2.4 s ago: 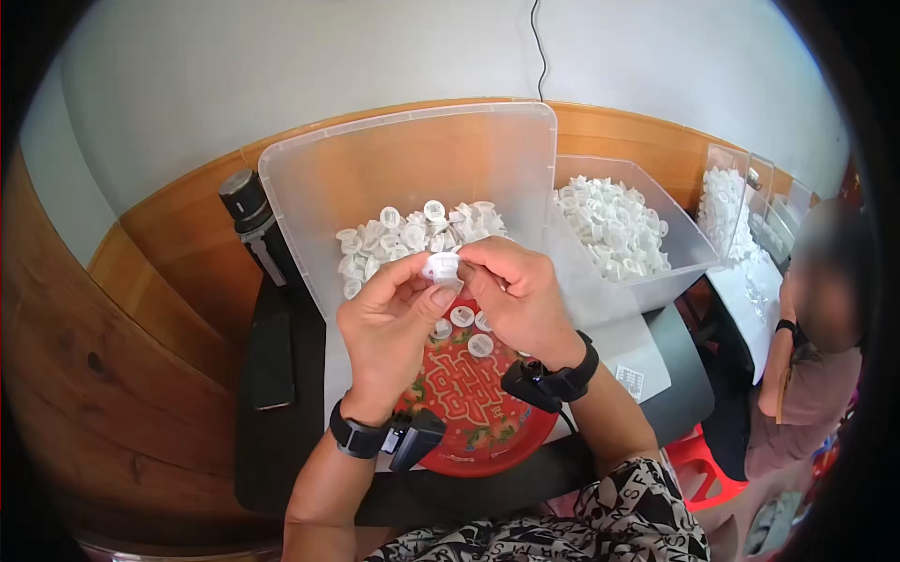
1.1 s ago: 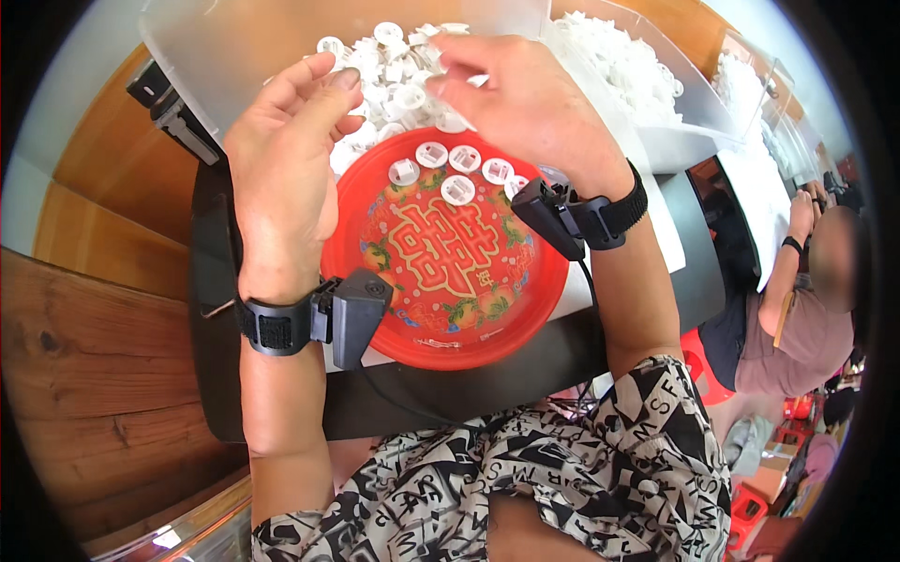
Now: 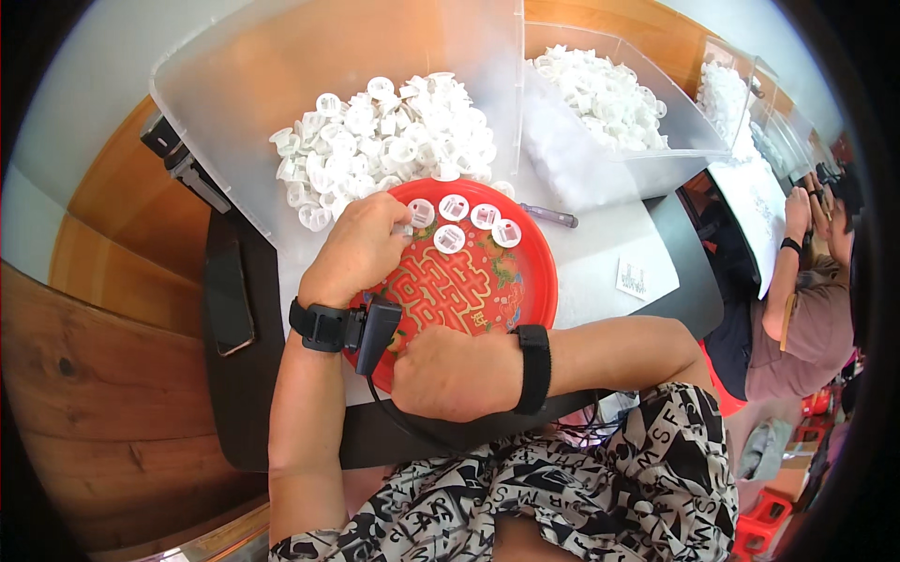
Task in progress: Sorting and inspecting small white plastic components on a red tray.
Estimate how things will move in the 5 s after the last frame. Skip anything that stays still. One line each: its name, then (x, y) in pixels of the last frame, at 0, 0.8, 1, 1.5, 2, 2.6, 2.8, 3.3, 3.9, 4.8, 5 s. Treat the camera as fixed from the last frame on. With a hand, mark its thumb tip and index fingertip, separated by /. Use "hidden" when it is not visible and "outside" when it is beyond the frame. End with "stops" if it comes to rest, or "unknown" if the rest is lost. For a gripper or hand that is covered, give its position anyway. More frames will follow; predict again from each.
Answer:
white plastic cap: (419, 214) (389, 177) (387, 167) (377, 155) (368, 150) (366, 143) (364, 143) (368, 135) (366, 133) (360, 132) (358, 132)
left hand: (404, 236)/(403, 221) (379, 175)/(388, 162) (366, 162)/(378, 142) (358, 148)/(374, 128) (348, 150)/(371, 143) (348, 149)/(365, 137) (348, 151)/(366, 139) (357, 153)/(367, 141) (358, 154)/(367, 146) (364, 158)/(366, 143) (366, 160)/(368, 150)
right hand: (429, 389)/(428, 380) (420, 376)/(426, 368) (422, 380)/(423, 369) (426, 353)/(431, 345) (441, 156)/(439, 161) (405, 136)/(403, 138) (400, 140)/(399, 143) (404, 139)/(408, 139) (404, 142)/(411, 137) (410, 136)/(418, 126) (408, 138)/(420, 126)

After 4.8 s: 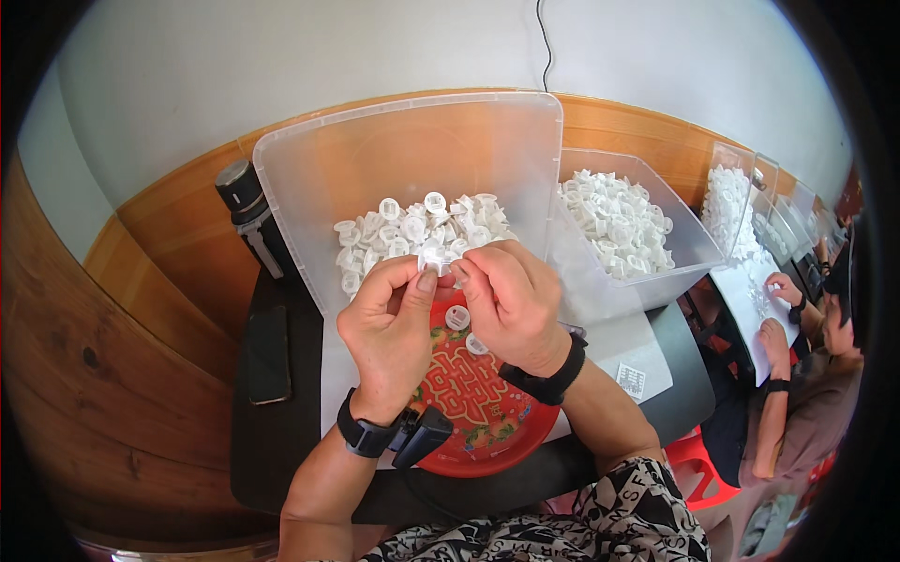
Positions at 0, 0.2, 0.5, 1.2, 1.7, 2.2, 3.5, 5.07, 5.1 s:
white plastic cap: (475, 344) (475, 344) (475, 344) (475, 344) (475, 344) (475, 344) (475, 344) (467, 316) (466, 318)
left hand: (428, 273)/(430, 261) (430, 275)/(432, 268) (429, 273)/(430, 260) (433, 278)/(428, 273) (437, 281)/(439, 267) (462, 298)/(446, 253) (429, 276)/(418, 240) (434, 282)/(440, 268) (440, 288)/(446, 275)
right hand: (466, 263)/(474, 258) (465, 265)/(476, 259) (467, 266)/(474, 263) (467, 266)/(475, 268) (469, 256)/(464, 253) (472, 262)/(468, 250) (479, 261)/(482, 261) (480, 325)/(469, 307) (479, 327)/(469, 307)

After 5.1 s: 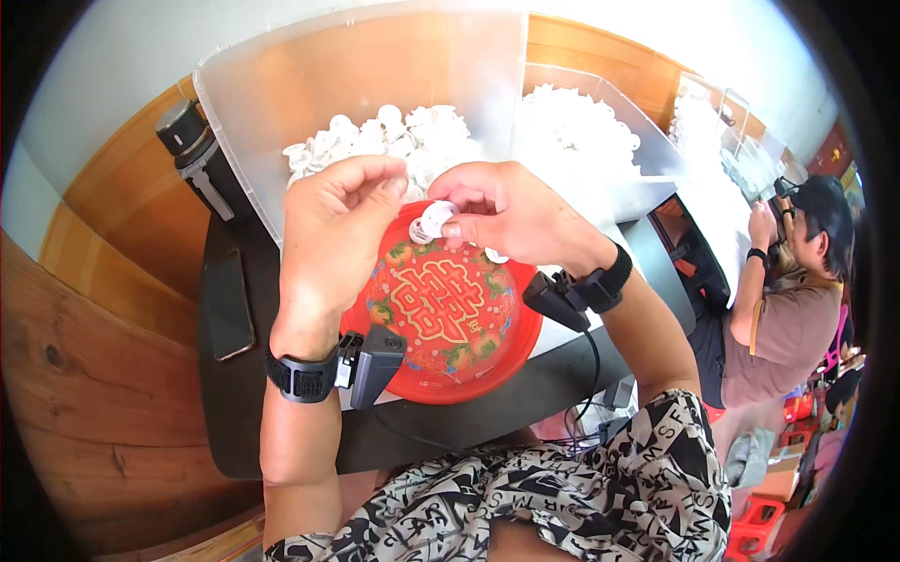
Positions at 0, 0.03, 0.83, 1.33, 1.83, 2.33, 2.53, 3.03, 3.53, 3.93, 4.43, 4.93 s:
white plastic cap: (437, 218) (437, 218) (428, 209) (411, 173) (408, 171) (398, 173) (399, 167) (400, 160) (406, 160) (427, 161) (408, 155) (418, 152)
left hand: (399, 177)/(405, 165) (407, 185)/(411, 172) (413, 196)/(413, 168) (396, 172)/(395, 147) (380, 170)/(390, 151) (395, 190)/(392, 152) (388, 185)/(387, 150) (377, 181)/(377, 151) (377, 175)/(379, 155) (407, 187)/(404, 153) (397, 181)/(391, 154) (402, 176)/(405, 155)
right hand: (452, 229)/(437, 212) (451, 230)/(438, 210) (492, 351)/(495, 346) (480, 354)/(479, 348) (478, 350)/(472, 341) (471, 348)/(469, 339) (483, 333)/(477, 326) (435, 159)/(417, 165) (428, 142)/(410, 149) (443, 136)/(426, 138) (433, 150)/(420, 147) (441, 141)/(428, 131)

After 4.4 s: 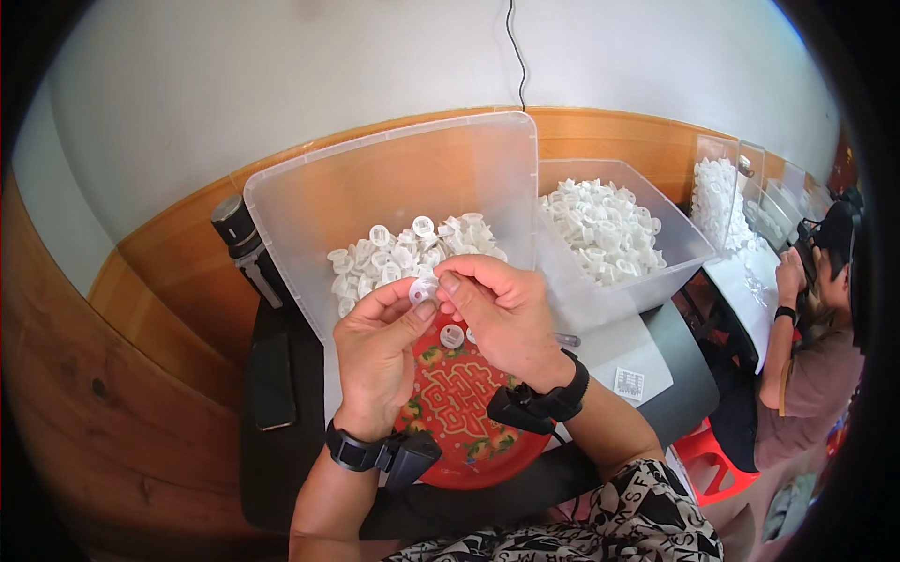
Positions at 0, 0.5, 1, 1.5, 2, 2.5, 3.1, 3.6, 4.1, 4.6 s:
left hand: (421, 304)/(417, 279) (425, 301)/(429, 281) (422, 300)/(429, 286) (416, 298)/(418, 288) (419, 301)/(423, 290) (420, 303)/(420, 294) (424, 305)/(425, 300) (435, 313)/(431, 286) (447, 330)/(425, 280) (440, 326)/(424, 285)
right hand: (449, 281)/(439, 278) (456, 273)/(446, 262) (460, 281)/(453, 274) (453, 290)/(453, 284) (455, 294)/(454, 286) (453, 294)/(456, 287) (448, 292)/(449, 286) (457, 285)/(445, 277) (458, 294)/(452, 278) (460, 300)/(447, 282)

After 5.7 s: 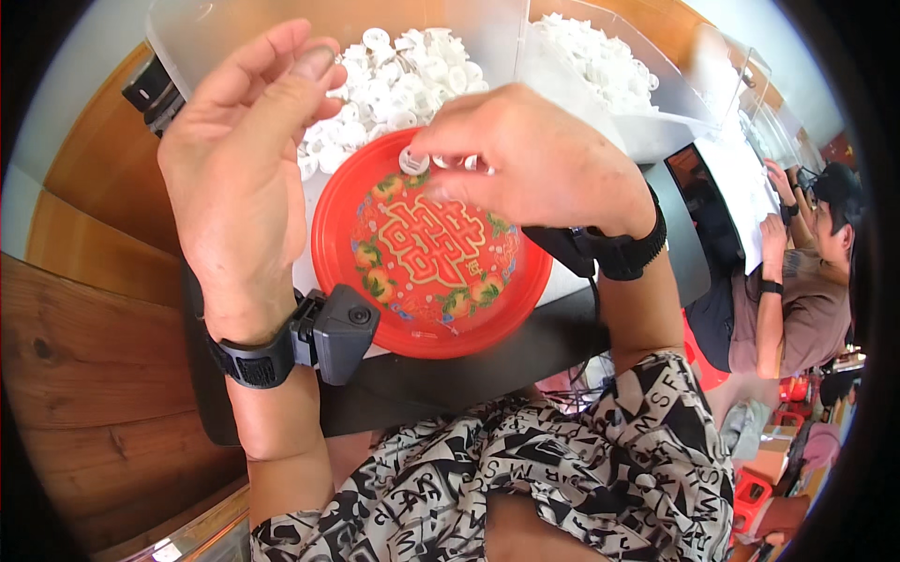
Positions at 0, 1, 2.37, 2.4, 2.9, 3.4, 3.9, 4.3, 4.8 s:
white plastic cap: hidden (481, 172) (396, 101) (392, 101) (397, 97) (374, 78) (381, 88) (392, 86) (381, 72)
left hand: (309, 63)/(308, 32) (328, 67)/(334, 42) (382, 108)/(388, 75) (383, 108)/(387, 75) (385, 98)/(390, 66) (362, 82)/(369, 55) (382, 111)/(375, 68) (387, 106)/(381, 60) (362, 87)/(358, 49)
right hand: (452, 186)/(459, 169) (495, 179)/(487, 169) (458, 330)/(465, 314) (458, 331)/(465, 315) (457, 317)/(454, 305) (464, 133)/(465, 132) (480, 55)/(457, 56) (453, 63)/(425, 64) (443, 66)/(414, 65)

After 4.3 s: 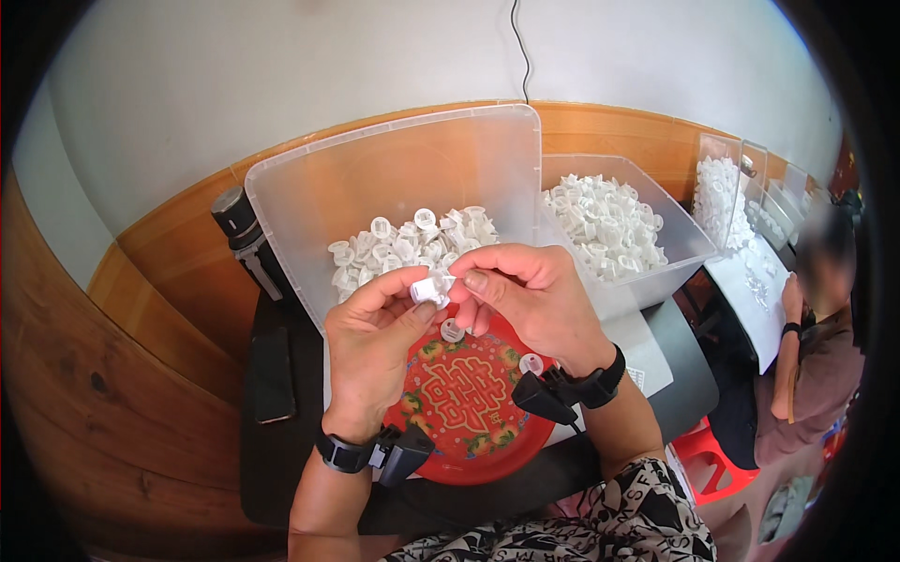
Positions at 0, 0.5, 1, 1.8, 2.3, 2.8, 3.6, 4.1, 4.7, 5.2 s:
left hand: (427, 305)/(423, 267) (410, 291)/(408, 259) (441, 313)/(437, 290) (436, 306)/(427, 282) (437, 300)/(422, 283) (439, 301)/(423, 285) (437, 304)/(418, 285) (437, 307)/(422, 283) (457, 319)/(436, 270) (451, 321)/(434, 280)
right hand: (470, 277)/(452, 277) (463, 284)/(445, 281) (468, 277)/(456, 271) (464, 288)/(463, 282) (456, 292)/(459, 284) (460, 289)/(460, 281) (454, 300)/(457, 283) (455, 291)/(457, 268) (471, 280)/(463, 269) (468, 294)/(460, 284)

